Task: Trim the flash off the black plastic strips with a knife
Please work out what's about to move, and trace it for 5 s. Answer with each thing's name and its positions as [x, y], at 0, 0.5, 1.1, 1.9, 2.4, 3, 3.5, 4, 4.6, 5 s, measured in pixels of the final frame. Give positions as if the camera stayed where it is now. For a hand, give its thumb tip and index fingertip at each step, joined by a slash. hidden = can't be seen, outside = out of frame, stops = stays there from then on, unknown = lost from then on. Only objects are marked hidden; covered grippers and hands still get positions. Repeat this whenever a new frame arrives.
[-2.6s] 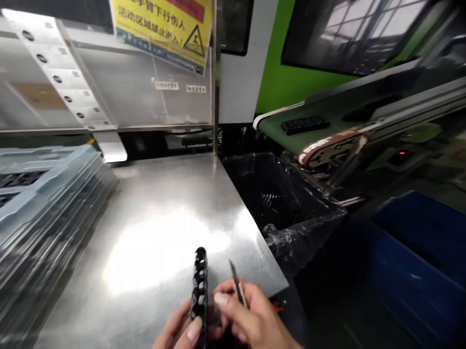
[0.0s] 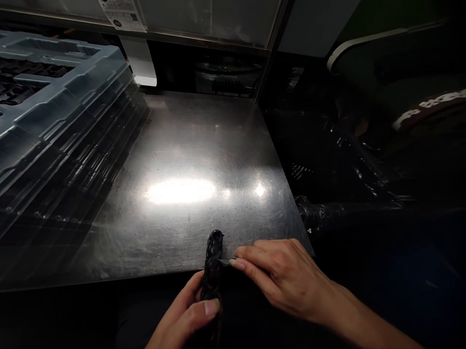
black plastic strip with holes: [211, 284] [211, 280] [213, 283] [174, 262] [174, 276] [186, 250] [192, 253] [193, 244] stops
slim utility knife: [239, 264] [238, 260] [255, 251] [254, 266] [251, 252] [235, 272] [233, 266] [211, 262] stops
left hand: [215, 295]/[225, 264] [214, 289]/[224, 263] [218, 289]/[225, 265] [169, 295]/[180, 248] [149, 277]/[175, 255] [177, 256]/[186, 247] [186, 280]/[194, 255] [189, 272]/[193, 252] [191, 270]/[194, 251] [197, 270]/[195, 250]
right hand: [238, 263]/[241, 272] [236, 259]/[247, 271] [232, 252]/[240, 265] [233, 250]/[221, 243] [226, 258]/[221, 251] [202, 280]/[208, 269] [226, 270]/[218, 277] [206, 267]/[211, 263] [208, 265]/[209, 262] [208, 262]/[210, 258]

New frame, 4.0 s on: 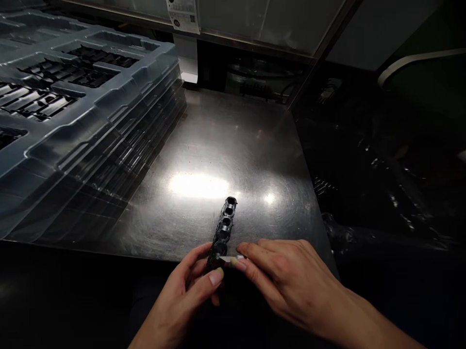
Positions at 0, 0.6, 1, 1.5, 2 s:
slim utility knife: [240, 260] [238, 257] [240, 257] [242, 256] [246, 250]
right hand: [238, 264]/[236, 261] [239, 262]/[235, 260] [240, 259]/[238, 255] [242, 260]/[243, 253] [243, 254]/[240, 250]

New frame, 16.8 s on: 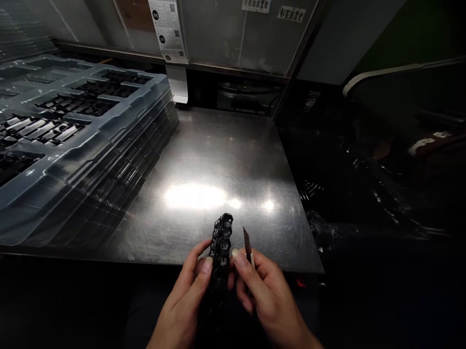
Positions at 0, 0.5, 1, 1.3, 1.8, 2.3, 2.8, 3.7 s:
black plastic strip with holes: [218, 267] [232, 274] [221, 268] [217, 254] [197, 256] [222, 269] [200, 265] [211, 294]
slim utility knife: [250, 256] [275, 256] [278, 260] [263, 273] [262, 264] [258, 255] [248, 293] [245, 255]
right hand: [238, 251]/[232, 275] [259, 236]/[248, 237] [264, 238]/[251, 238] [234, 284]/[236, 258] [244, 259]/[234, 260] [233, 250]/[227, 232] [209, 320]/[207, 289] [245, 256]/[235, 270]

